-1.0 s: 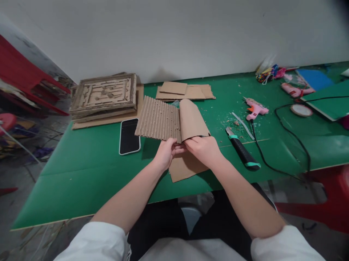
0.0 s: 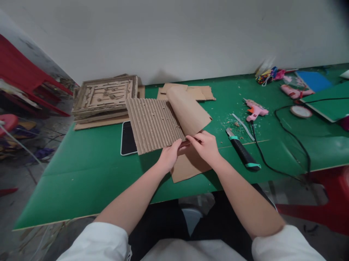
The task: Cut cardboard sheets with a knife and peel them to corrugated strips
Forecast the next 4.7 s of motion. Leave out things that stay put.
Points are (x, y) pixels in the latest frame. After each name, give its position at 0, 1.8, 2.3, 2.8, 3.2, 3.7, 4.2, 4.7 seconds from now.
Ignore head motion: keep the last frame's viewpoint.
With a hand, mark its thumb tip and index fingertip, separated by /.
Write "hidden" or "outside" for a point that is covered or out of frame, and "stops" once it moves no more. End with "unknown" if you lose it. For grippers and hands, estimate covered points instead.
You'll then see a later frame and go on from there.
corrugated cardboard sheet: (160, 126) (160, 127) (163, 128) (163, 128) (164, 127) (180, 143) (191, 155) (196, 166)
brown paper liner: (189, 112) (190, 115) (197, 116) (199, 117) (199, 118) (207, 105) (192, 118) (198, 126)
right hand: (188, 137)/(191, 143) (186, 139)/(192, 142) (190, 135)/(191, 143) (194, 130)/(193, 141) (199, 127)/(194, 128) (210, 123)/(206, 121) (209, 122)/(217, 109) (190, 136)/(189, 130)

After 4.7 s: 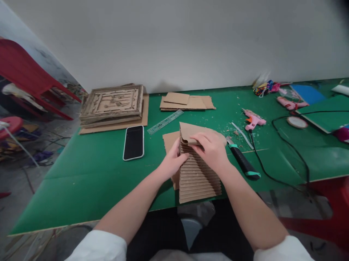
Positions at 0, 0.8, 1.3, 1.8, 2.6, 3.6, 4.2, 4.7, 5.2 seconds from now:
corrugated cardboard sheet: (197, 173) (193, 177) (196, 169) (188, 152) (208, 142) (205, 143) (203, 142) (168, 122) (184, 129)
brown paper liner: (199, 133) (188, 136) (186, 133) (187, 129) (187, 136) (186, 136) (187, 134) (193, 132) (197, 149)
left hand: (191, 154)/(190, 134) (185, 146)/(186, 135) (182, 143)/(178, 138) (180, 148)/(170, 131) (186, 148)/(176, 135) (183, 147)/(175, 135) (183, 148)/(176, 134) (179, 146)/(169, 131) (178, 157)/(181, 141)
right hand: (192, 143)/(190, 137) (193, 143)/(191, 141) (196, 144)/(183, 139) (191, 142)/(191, 143) (190, 147)/(184, 147) (188, 145)/(184, 146) (190, 142)/(187, 143) (214, 131)/(219, 117) (201, 125)/(188, 114)

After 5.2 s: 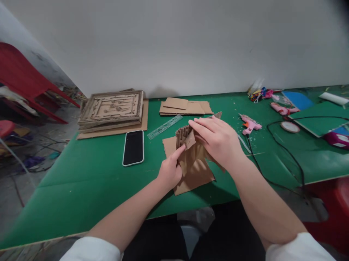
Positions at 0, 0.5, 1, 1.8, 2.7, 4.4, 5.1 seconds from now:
corrugated cardboard sheet: (185, 135) (197, 128) (194, 120) (165, 133) (170, 130) (163, 135) (163, 132)
brown paper liner: (197, 154) (207, 156) (193, 150) (191, 133) (194, 123) (200, 119) (209, 128)
left hand: (179, 161)/(182, 146) (179, 163)/(185, 149) (192, 176)/(200, 159) (182, 156)/(180, 145) (190, 150)/(186, 142) (188, 156)/(190, 157) (181, 144)/(180, 143)
right hand: (202, 131)/(190, 121) (195, 136)/(198, 135) (201, 140)/(192, 142) (186, 164)/(180, 164) (192, 149)/(191, 150) (197, 145)/(195, 143) (208, 136)/(208, 129)

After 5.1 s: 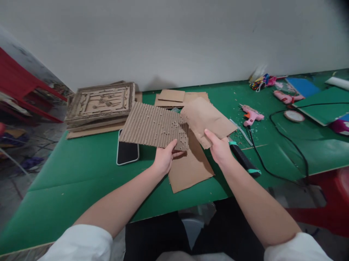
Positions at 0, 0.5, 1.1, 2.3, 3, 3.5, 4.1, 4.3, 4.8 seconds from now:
corrugated cardboard sheet: (158, 128) (162, 127) (163, 128) (163, 129) (163, 128) (165, 136) (163, 127) stops
brown paper liner: (207, 120) (222, 117) stops
left hand: (178, 140)/(177, 138) (179, 145)/(174, 134) (185, 148)/(182, 144) unknown
right hand: (206, 130)/(207, 122) (239, 117)/(253, 108) (196, 140)/(195, 133) (199, 136)/(204, 121) (198, 133)/(201, 128) (198, 139)/(199, 143) (199, 134)/(202, 138) (200, 134)/(201, 138) (203, 134)/(203, 136)

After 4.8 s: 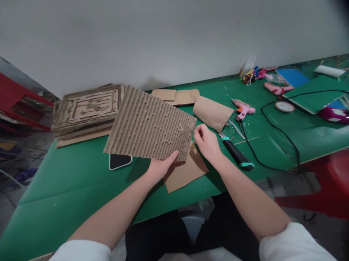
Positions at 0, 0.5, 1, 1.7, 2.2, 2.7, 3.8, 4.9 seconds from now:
right hand: (194, 131)/(195, 134) (191, 133)/(192, 137) (209, 127)/(204, 126) (183, 149)/(183, 147) (183, 149)/(184, 150) (185, 151)/(185, 152) (181, 152)/(180, 151) (208, 135)/(200, 128)

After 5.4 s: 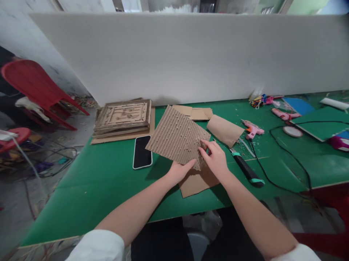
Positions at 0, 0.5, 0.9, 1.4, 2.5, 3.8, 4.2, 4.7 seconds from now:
corrugated cardboard sheet: (179, 137) (185, 139) (200, 160) (176, 155) (186, 137) (183, 140) (183, 138) (187, 137)
left hand: (194, 160)/(192, 150) (198, 164)/(198, 156) (194, 173)/(196, 163) (164, 151)/(166, 144) (192, 147)/(200, 136) (189, 146)/(196, 137) (192, 145)/(194, 135) (191, 145)/(197, 133)
right hand: (201, 149)/(200, 141) (205, 149)/(205, 147) (214, 146)/(215, 142) (218, 147)/(218, 142) (207, 145)/(203, 150) (205, 149)/(203, 151) (208, 141)/(205, 146) (207, 141)/(209, 145)

